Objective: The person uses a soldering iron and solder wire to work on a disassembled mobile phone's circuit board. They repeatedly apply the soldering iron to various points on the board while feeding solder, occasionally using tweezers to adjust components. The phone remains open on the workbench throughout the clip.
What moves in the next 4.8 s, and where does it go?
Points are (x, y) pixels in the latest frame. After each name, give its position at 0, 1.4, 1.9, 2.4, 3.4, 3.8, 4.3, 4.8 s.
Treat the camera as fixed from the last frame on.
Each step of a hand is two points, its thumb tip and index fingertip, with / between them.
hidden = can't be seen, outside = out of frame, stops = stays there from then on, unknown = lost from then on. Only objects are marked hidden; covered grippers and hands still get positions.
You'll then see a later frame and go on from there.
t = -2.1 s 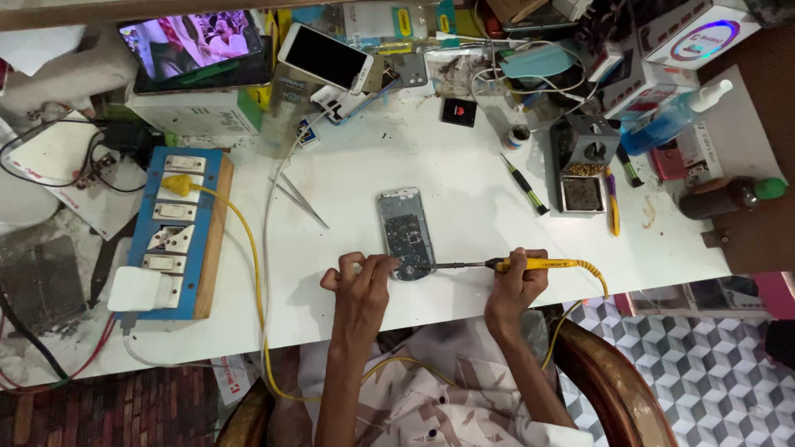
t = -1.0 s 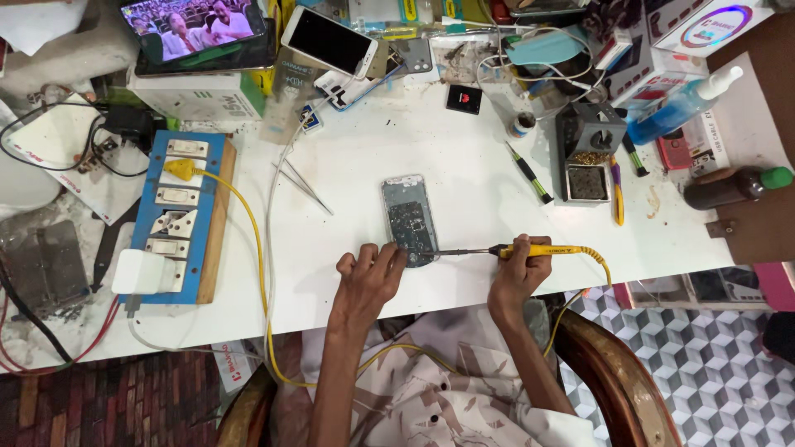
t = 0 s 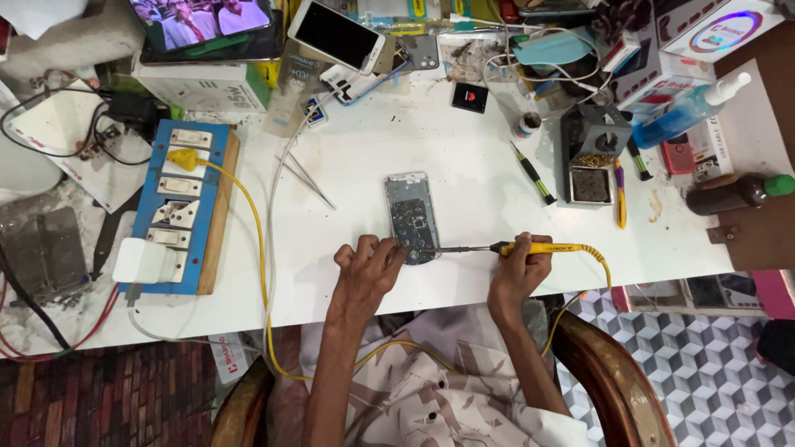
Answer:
left hand: (388, 263)/(401, 247) (392, 263)/(403, 247) (391, 263)/(405, 246) (393, 261)/(406, 245) (374, 245)/(380, 233) (360, 246)/(366, 229) (374, 217)/(372, 207) (333, 223)/(350, 198)

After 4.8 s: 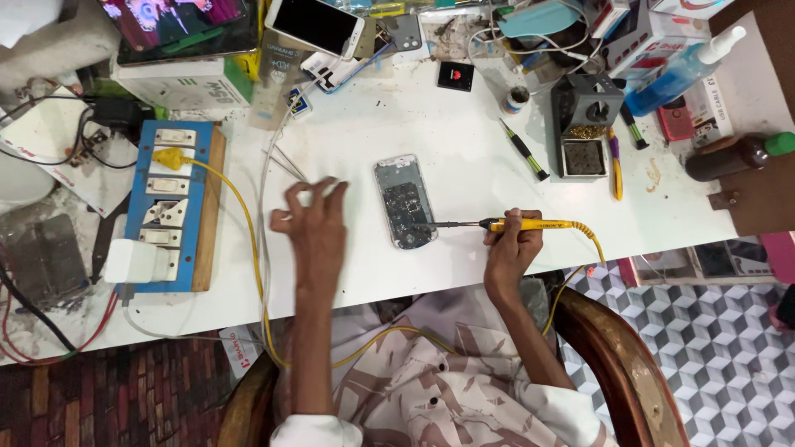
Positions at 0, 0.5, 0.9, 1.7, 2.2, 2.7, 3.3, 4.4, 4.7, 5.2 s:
yellow soldering iron: (494, 225) (498, 227) (494, 225) (496, 224) (495, 223) (498, 225) (503, 227) (504, 224) (502, 224) (511, 220)
metal tweezers: (289, 168) (295, 167) (361, 188) (376, 201) (383, 206) (383, 206) (381, 204) stops
left hand: (328, 213)/(342, 186) (309, 201)/(326, 180) (356, 185)/(358, 182) (369, 192)/(375, 184) (377, 189)/(385, 188) (374, 187)/(383, 187) (379, 193)/(385, 190) (378, 188)/(386, 182) stops
right hand: (517, 209)/(510, 219) (518, 212)/(511, 220) (515, 209)/(507, 218) (518, 208)/(511, 219) (517, 207)/(508, 217) (520, 209)/(514, 218) (525, 211)/(517, 220) (526, 209)/(517, 216) (524, 208)/(516, 216) (536, 205)/(525, 212)

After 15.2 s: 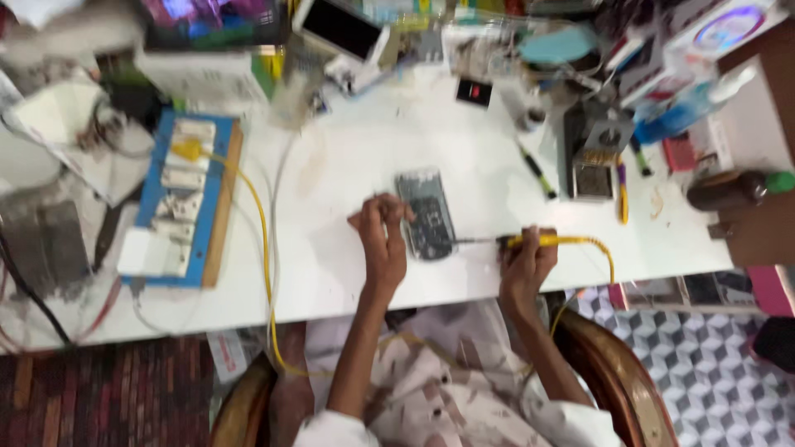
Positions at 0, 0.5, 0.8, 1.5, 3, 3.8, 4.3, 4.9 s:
left hand: (397, 204)/(400, 205) (395, 206)/(396, 209) (392, 195)/(393, 199) (387, 186)/(391, 186) (391, 194)/(381, 188) stops

